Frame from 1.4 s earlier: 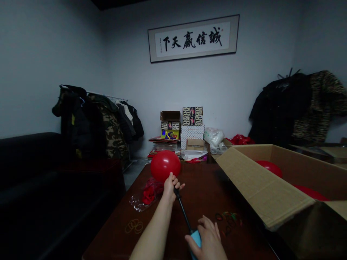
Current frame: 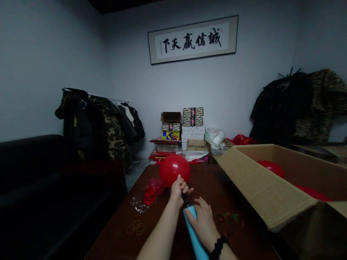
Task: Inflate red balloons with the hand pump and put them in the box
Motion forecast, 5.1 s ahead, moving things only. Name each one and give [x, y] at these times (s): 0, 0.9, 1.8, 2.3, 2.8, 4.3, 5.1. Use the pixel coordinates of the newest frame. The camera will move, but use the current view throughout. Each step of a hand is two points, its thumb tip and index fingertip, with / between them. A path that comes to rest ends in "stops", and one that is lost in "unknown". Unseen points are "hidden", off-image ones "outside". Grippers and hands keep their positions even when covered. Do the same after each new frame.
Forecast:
inflated red balloon: [175, 170] [160, 175] [173, 182] [172, 184] [173, 189] [169, 178] [182, 173]
blue and black hand pump: [193, 224] [198, 235] [190, 230] [196, 254] [195, 245] [200, 251] [197, 233]
left hand: [181, 174]/[182, 183] [171, 169]/[171, 176] [183, 185]/[185, 195] [179, 193]/[180, 200] [182, 196]/[183, 205] [175, 181]/[175, 190] [185, 180]/[185, 192]
right hand: [188, 210]/[190, 206] [193, 235]/[198, 231] [188, 222]/[193, 218] unknown

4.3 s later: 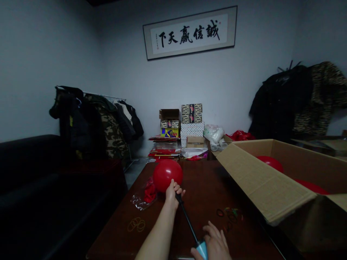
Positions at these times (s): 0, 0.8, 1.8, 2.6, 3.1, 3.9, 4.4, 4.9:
inflated red balloon: [168, 176] [181, 170] [162, 173] [176, 174] [169, 163] [169, 165] [170, 170] [170, 160]
blue and black hand pump: [200, 246] [196, 229] [199, 241] [195, 226] [194, 229] [193, 223] [192, 222] [192, 228]
left hand: [174, 179]/[174, 187] [184, 177]/[184, 189] [173, 168]/[173, 178] [183, 176]/[185, 188] [174, 171]/[175, 181] [176, 169]/[177, 180] [179, 173]/[181, 183] [173, 168]/[174, 178]
right hand: [195, 248]/[200, 242] [188, 214]/[193, 211] [193, 241]/[198, 234] [189, 211]/[195, 206] [188, 228]/[195, 220] [187, 217]/[192, 213] [186, 208]/[192, 204] [186, 227]/[194, 216]

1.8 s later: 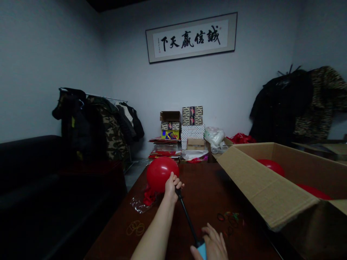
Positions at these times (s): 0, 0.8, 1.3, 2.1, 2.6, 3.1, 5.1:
inflated red balloon: [162, 175] [177, 176] [170, 165] [169, 167] [171, 172] [171, 162] [160, 168]
blue and black hand pump: [200, 246] [196, 230] [194, 233] [193, 227] [193, 226] [192, 232] [197, 240]
left hand: [174, 170]/[174, 180] [184, 179]/[186, 190] [174, 174]/[175, 184] [177, 172]/[178, 183] [180, 175]/[182, 186] [174, 171]/[174, 181] [173, 174]/[172, 183]
right hand: [193, 246]/[198, 238] [189, 215]/[195, 210] [188, 232]/[195, 224] [187, 221]/[192, 216] [186, 212]/[192, 207] [187, 231]/[195, 220] [191, 239]/[196, 233]

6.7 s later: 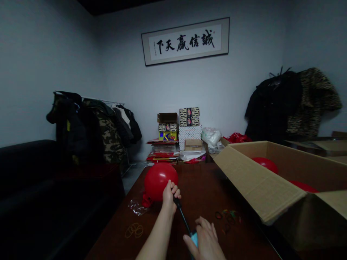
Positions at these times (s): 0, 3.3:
blue and black hand pump: [193, 238] [193, 246]
right hand: [187, 236]/[193, 228] [189, 248]/[194, 241]

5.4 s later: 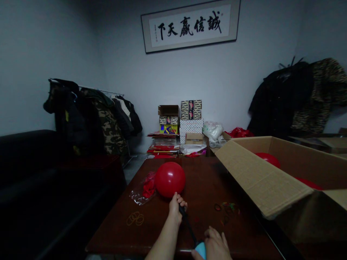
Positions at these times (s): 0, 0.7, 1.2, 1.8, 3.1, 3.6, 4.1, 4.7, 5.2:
inflated red balloon: [170, 180] [171, 181] [168, 177] [170, 179] [173, 179] [172, 181] [170, 178] [178, 178] [170, 176]
blue and black hand pump: [198, 246] [188, 231] [193, 246] [191, 234] [195, 247] [186, 231] [190, 232] [189, 230] [193, 244]
left hand: [178, 191]/[178, 198] [180, 185]/[180, 194] [173, 180]/[173, 187] [177, 184]/[178, 191] [178, 190]/[179, 198] [178, 188]/[180, 197] [175, 183]/[175, 190] [179, 183]/[180, 192] [173, 180]/[174, 188]

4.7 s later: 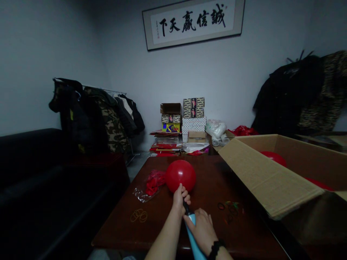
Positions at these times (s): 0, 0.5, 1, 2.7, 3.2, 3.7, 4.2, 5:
inflated red balloon: [181, 176] [172, 174] [173, 176] [173, 178] [174, 179] [172, 179] [173, 176] [184, 179]
blue and black hand pump: [192, 228] [196, 242] [199, 245] [195, 244] [192, 234] [192, 234] [201, 249] [194, 232]
left hand: [182, 182]/[183, 191] [176, 178]/[177, 186] [178, 180]/[178, 187] [181, 190]/[180, 198] [183, 191]/[184, 200] [181, 189]/[182, 198] [177, 183]/[177, 192] [183, 182]/[183, 193]
right hand: [187, 215]/[194, 212] [193, 246]/[200, 233] [194, 246]/[200, 241] [191, 240]/[199, 236] [188, 220]/[194, 222] [188, 225]/[195, 228] [196, 251]/[201, 242] [188, 219]/[195, 215]

